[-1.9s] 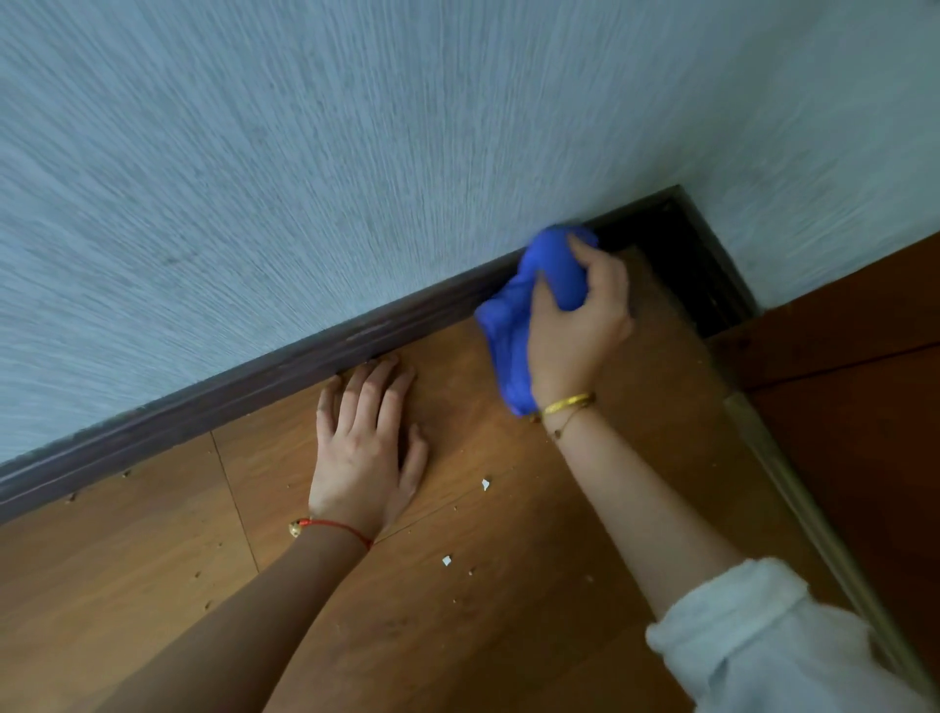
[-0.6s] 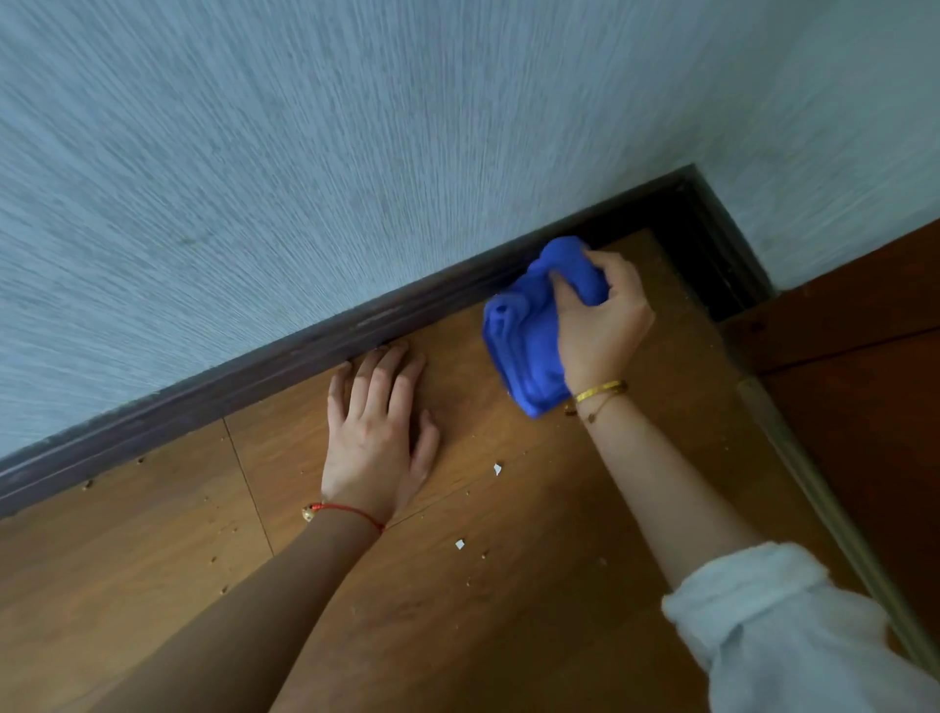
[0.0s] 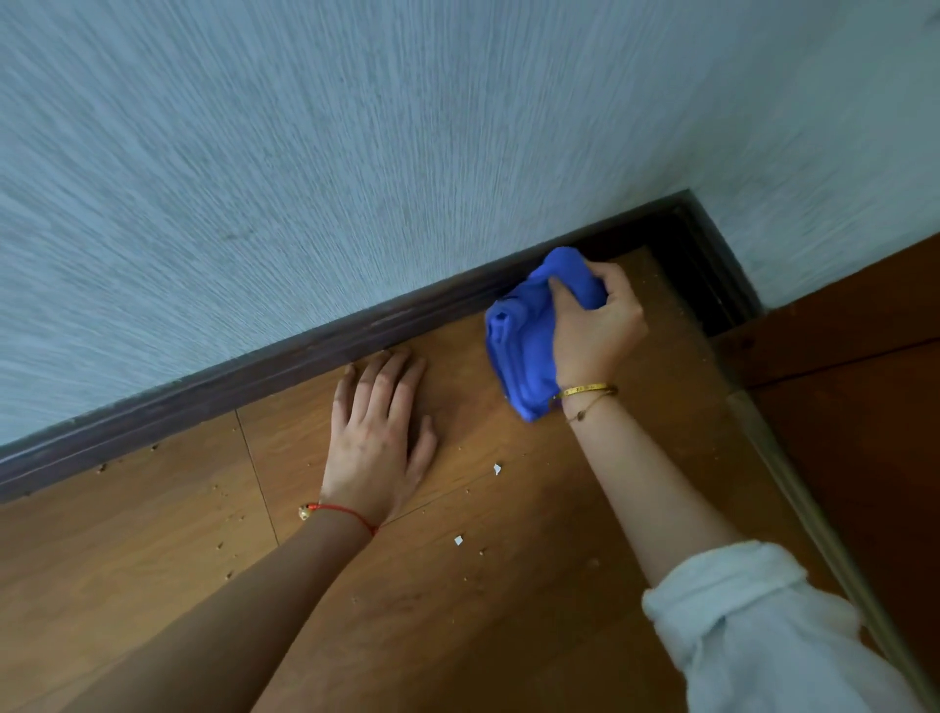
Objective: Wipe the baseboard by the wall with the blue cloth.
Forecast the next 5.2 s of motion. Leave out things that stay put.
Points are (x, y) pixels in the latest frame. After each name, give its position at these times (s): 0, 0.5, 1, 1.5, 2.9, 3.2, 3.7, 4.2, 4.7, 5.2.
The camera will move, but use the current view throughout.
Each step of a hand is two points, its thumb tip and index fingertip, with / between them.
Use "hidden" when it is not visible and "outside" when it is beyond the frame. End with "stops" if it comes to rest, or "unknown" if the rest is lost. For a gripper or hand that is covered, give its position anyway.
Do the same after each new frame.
blue cloth: (535, 326) (495, 338) (471, 346) (449, 354) (479, 347) (409, 389) (423, 379) (433, 366) (452, 360) (447, 363)
left hand: (425, 413)/(412, 363) (344, 461)/(329, 405) stops
right hand: (559, 284)/(572, 274) (519, 294)/(537, 283) (499, 301)/(517, 290) (475, 313)/(493, 303) (502, 303)/(524, 289) (442, 344)/(445, 331) (450, 329)/(463, 317) (466, 320)/(478, 310) (479, 318)/(495, 302) (472, 319)/(486, 304)

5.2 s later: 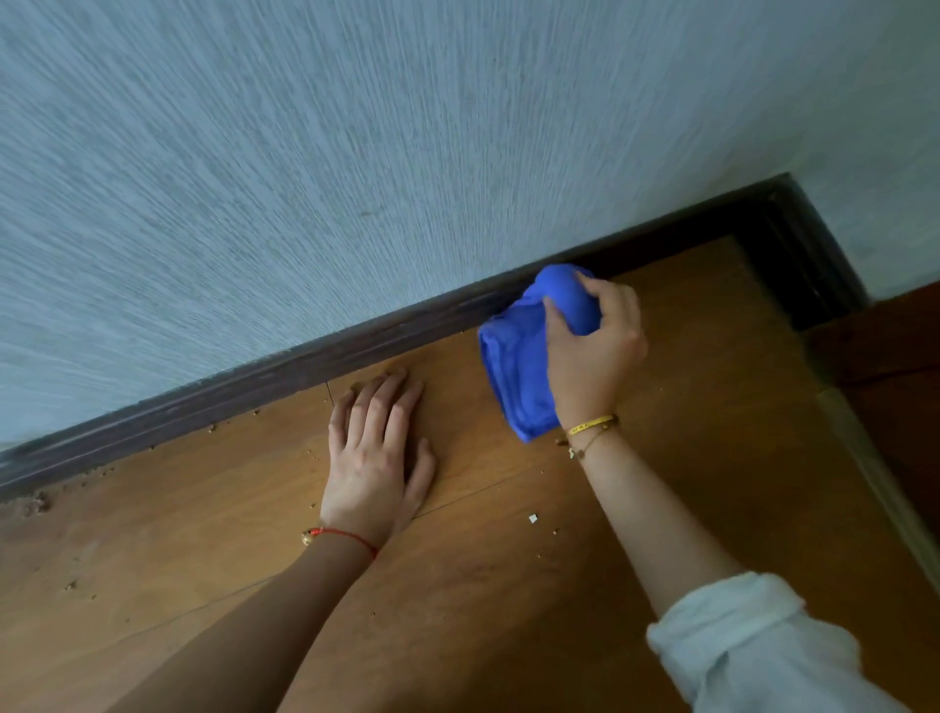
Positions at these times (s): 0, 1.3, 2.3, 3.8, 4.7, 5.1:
blue cloth: (529, 347) (432, 395) (445, 376) (520, 353) (595, 320) (583, 328)
left hand: (422, 437)/(411, 383) (379, 450)/(369, 398) (380, 451)/(371, 399) (381, 449)/(369, 400) (472, 408)/(461, 363) (473, 408)/(460, 359)
right hand: (555, 304)/(571, 289) (461, 345)/(462, 338) (472, 328)/(482, 315) (542, 309)/(560, 300) (623, 280)/(643, 269) (612, 286)/(628, 274)

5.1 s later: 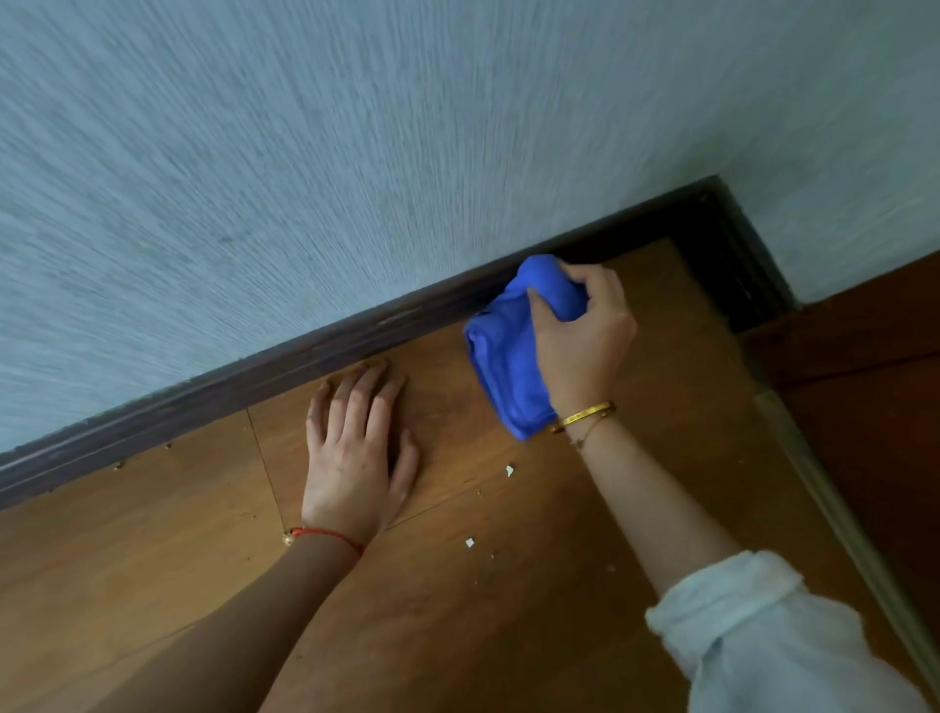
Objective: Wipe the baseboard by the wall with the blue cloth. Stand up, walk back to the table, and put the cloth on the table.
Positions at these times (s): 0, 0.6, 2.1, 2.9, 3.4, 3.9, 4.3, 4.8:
blue cloth: (515, 340) (555, 327) (522, 619) hidden hidden hidden hidden hidden
left hand: (405, 428)/(391, 376) (402, 429)/(390, 378) (305, 588)/(315, 542) unknown
right hand: (543, 295)/(558, 282) (583, 281)/(598, 269) (514, 562)/(511, 522) unknown

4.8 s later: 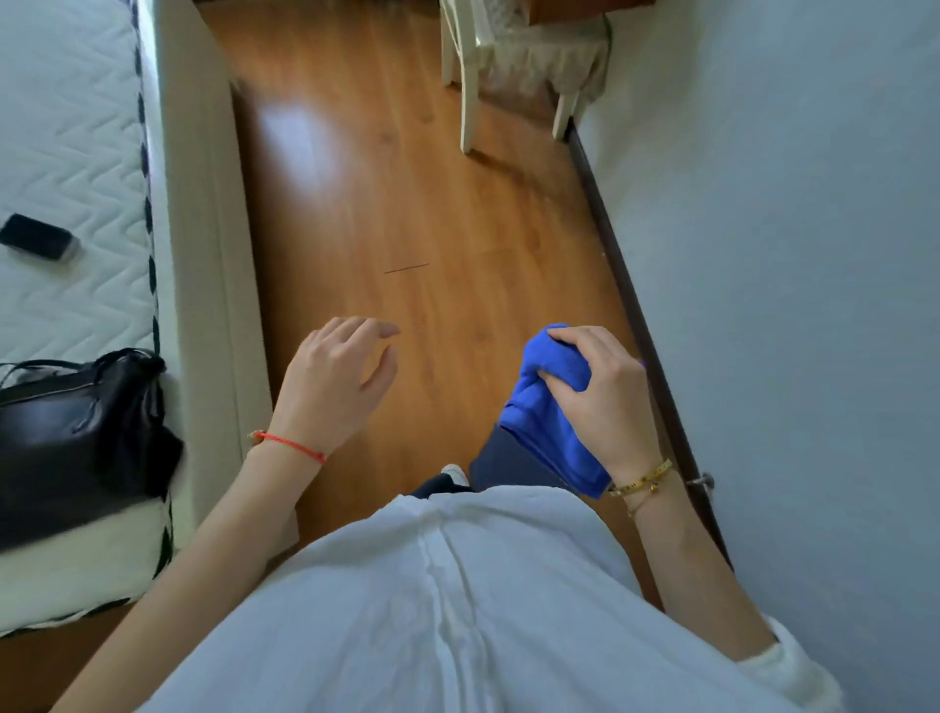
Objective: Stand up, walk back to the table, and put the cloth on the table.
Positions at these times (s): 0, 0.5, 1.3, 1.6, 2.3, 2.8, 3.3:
blue cloth: (551, 409) (426, 124) outside outside outside outside outside
left hand: (387, 345)/(391, 338) (267, 101)/(276, 107) outside outside outside outside outside
right hand: (556, 365)/(552, 343) (426, 91)/(414, 69) outside outside outside outside outside

